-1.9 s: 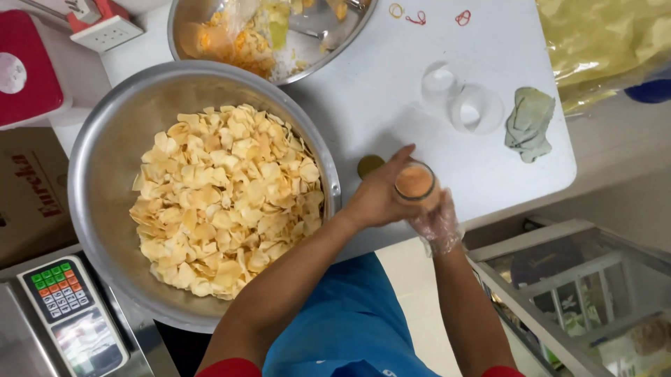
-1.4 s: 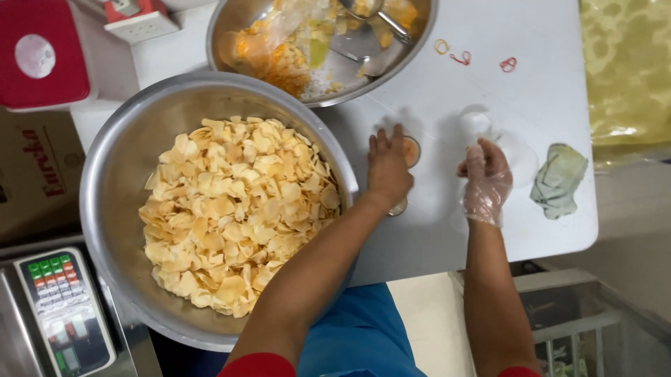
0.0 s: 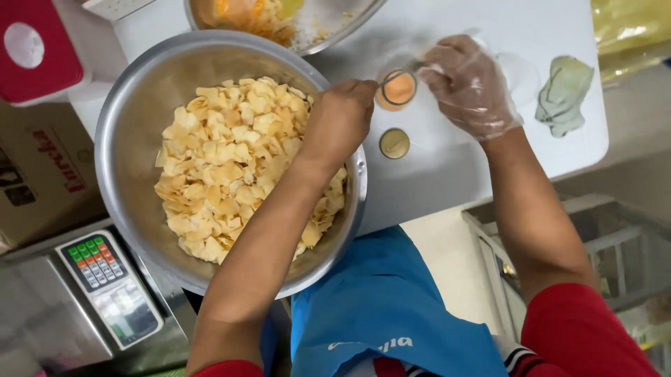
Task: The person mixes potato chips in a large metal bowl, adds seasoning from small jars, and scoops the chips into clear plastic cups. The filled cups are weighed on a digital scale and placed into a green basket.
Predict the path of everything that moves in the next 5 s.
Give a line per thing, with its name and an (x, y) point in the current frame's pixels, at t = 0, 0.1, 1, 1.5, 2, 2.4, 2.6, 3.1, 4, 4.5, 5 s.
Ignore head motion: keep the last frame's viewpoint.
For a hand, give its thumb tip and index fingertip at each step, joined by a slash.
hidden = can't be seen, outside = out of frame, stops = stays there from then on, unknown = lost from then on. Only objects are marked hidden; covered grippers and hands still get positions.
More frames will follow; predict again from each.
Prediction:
long metal spoon: (386, 81) (389, 86) (383, 92) (354, 103) (165, 217) (56, 327) (56, 345) (60, 354) (74, 354) (134, 333) (142, 331)
pile of potato chips: (246, 168) (246, 168) (246, 168) (246, 168) (246, 168) (246, 168) (246, 168) (246, 168) (246, 168) (246, 168) (239, 182)
left hand: (354, 107)/(361, 109) (351, 116)/(367, 114) (362, 91)/(372, 92) (321, 115)/(323, 113) (108, 307)/(125, 302) outside outside outside outside (115, 372)/(110, 369) (151, 361)/(150, 358)
right hand: (421, 66)/(425, 56) (462, 77)/(471, 67) (465, 144)/(468, 133) (435, 112)/(422, 112) (235, 163)/(240, 172) (194, 153)/(200, 170) (201, 154)/(192, 145) (204, 183)/(199, 198) (195, 235)/(199, 242) (252, 128)/(251, 147) (220, 144)/(235, 124)

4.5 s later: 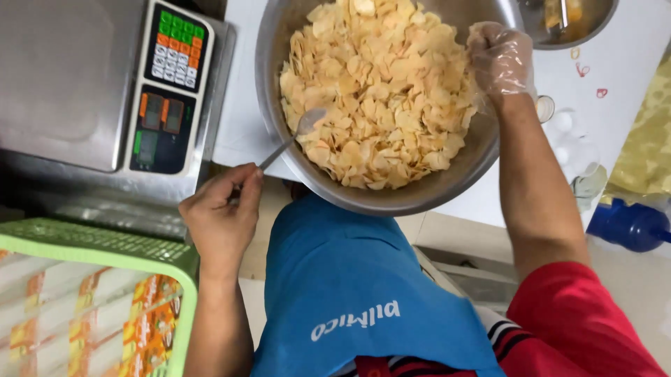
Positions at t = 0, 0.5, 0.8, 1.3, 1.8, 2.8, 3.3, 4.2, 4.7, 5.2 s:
long metal spoon: (283, 148) (285, 166) (269, 157) (255, 154) (235, 160) (313, 146) (396, 129) (459, 162) (520, 62) (525, 21)
pile of potato chips: (377, 94) (367, 93) (377, 85) (361, 95) (370, 84) (382, 86) (389, 78) (388, 73) stops
left hand: (257, 173)/(252, 167) (273, 190)/(267, 187) (255, 183)/(248, 180) (236, 184)/(225, 181) (202, 198)/(191, 194) (295, 177)/(288, 173) (404, 157)/(403, 153) (474, 172)/(475, 167) (556, 70)/(550, 64) (553, 16)/(547, 12)
right hand: (483, 51)/(477, 64) (421, 44)/(420, 41) (425, 36)/(424, 40) (405, 85)/(402, 71) (344, 133)/(337, 112) (413, 154)/(407, 114) (444, 137)/(452, 119) (565, 151)/(565, 144) (560, 151)/(563, 145) (561, 157)/(561, 153)

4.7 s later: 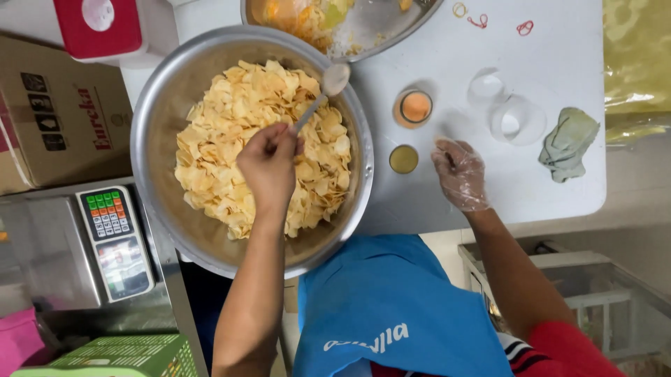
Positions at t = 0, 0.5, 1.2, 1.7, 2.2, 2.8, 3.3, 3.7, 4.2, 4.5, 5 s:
glass jar of orange seasoning: (413, 108) (413, 108) (413, 108) (413, 108) hidden hidden hidden (428, 104) (450, 57) (446, 48) (463, 63)
gold jar lid: (404, 159) (404, 159) (404, 162) (411, 105) (423, 109) (424, 103) (426, 97) (427, 93) (452, 48) (458, 37) (481, 46)
long metal spoon: (312, 107) (369, 24) (376, 17) stops
left hand: (292, 129)/(289, 125) (359, 26)/(354, 24) (399, 146)/(409, 124) (389, 123)/(384, 92) (415, 131)/(422, 91) (416, 135)/(436, 103) (411, 119)/(429, 94) (419, 116)/(429, 79) (323, 141)/(304, 105) (248, 213)/(219, 192) (231, 259)/(217, 233)
right hand: (436, 151)/(439, 142) (456, 149)/(455, 144) (396, 178)/(410, 151) (410, 128)/(421, 90) (415, 137)/(437, 95) (407, 122)/(429, 83) (407, 112)/(418, 81) (407, 114)/(428, 76) (426, 62)/(471, 30) (436, 58)/(465, 29) (445, 73)/(478, 51)

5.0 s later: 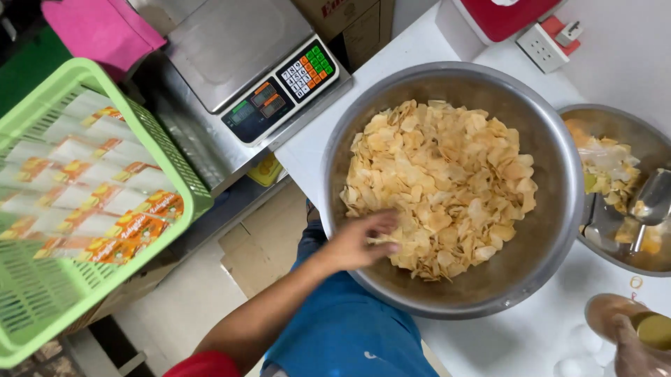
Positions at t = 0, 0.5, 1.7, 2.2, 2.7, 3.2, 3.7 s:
glass jar of orange seasoning: (624, 320) (459, 242) outside outside hidden hidden hidden
gold jar lid: (654, 332) (474, 245) outside outside hidden hidden hidden
pile of potato chips: (440, 186) (440, 186) (440, 186) (440, 186) (434, 172) (439, 179) (434, 172)
left hand: (397, 251)/(403, 218) (420, 263)/(466, 218) outside (212, 3)/outside unknown
right hand: (613, 314)/(644, 329) (431, 241)/(478, 229) (435, 198)/(473, 192) (436, 214)/(455, 213) (430, 186)/(448, 173) (466, 229)/(494, 227) (431, 203)/(449, 210)

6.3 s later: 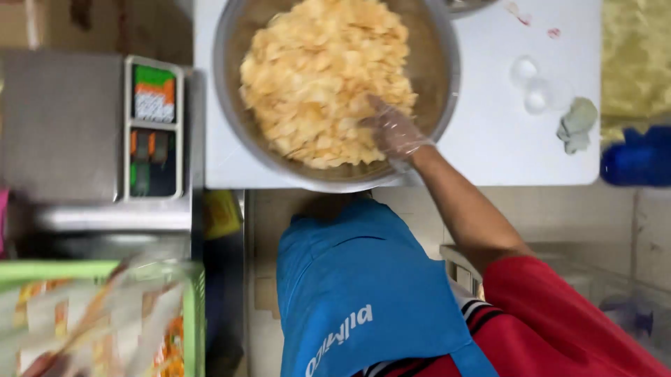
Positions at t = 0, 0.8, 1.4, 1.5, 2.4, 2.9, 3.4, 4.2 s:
pile of potato chips: (325, 82) (337, 73) stops
metal scoop: hidden hidden hidden hidden outside outside outside (619, 61)
clear plastic bag with orange label: (105, 304) (343, 152) (341, 134) (337, 141) (332, 143) (340, 137) (333, 144) (359, 126)
left hand: (89, 316)/(83, 310) (309, 143)/(308, 146) (311, 126)/(305, 136) (307, 131)/(302, 142) (302, 137)/(297, 145) (313, 129)/(307, 139) (300, 138)/(296, 143) (327, 113)/(322, 120)
right hand: (378, 123)/(367, 109) (440, 89)/(437, 80) (524, 18)/(518, 17) (523, 1)/outside outside outside outside/(526, 2) (578, 85)/(582, 90)

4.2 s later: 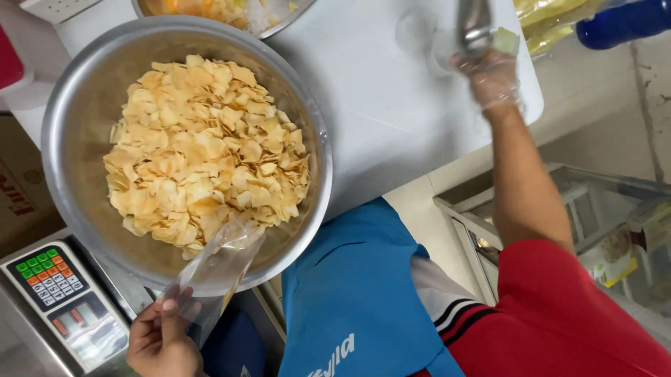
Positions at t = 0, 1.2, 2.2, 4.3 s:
metal scoop: (474, 26) (239, 149) (241, 145) (129, 209)
clear plastic cup: (449, 52) (281, 186) (238, 219) (219, 182)
clear plastic bag with orange label: (218, 270) (224, 253) (202, 274) (158, 263)
left hand: (170, 297)/(172, 301) (215, 253)/(215, 255) (239, 257)/(144, 279) (190, 241)/(92, 267)
right hand: (450, 59)/(458, 58) (267, 197)/(264, 182) (258, 174)/(285, 149) (161, 198)/(149, 179)

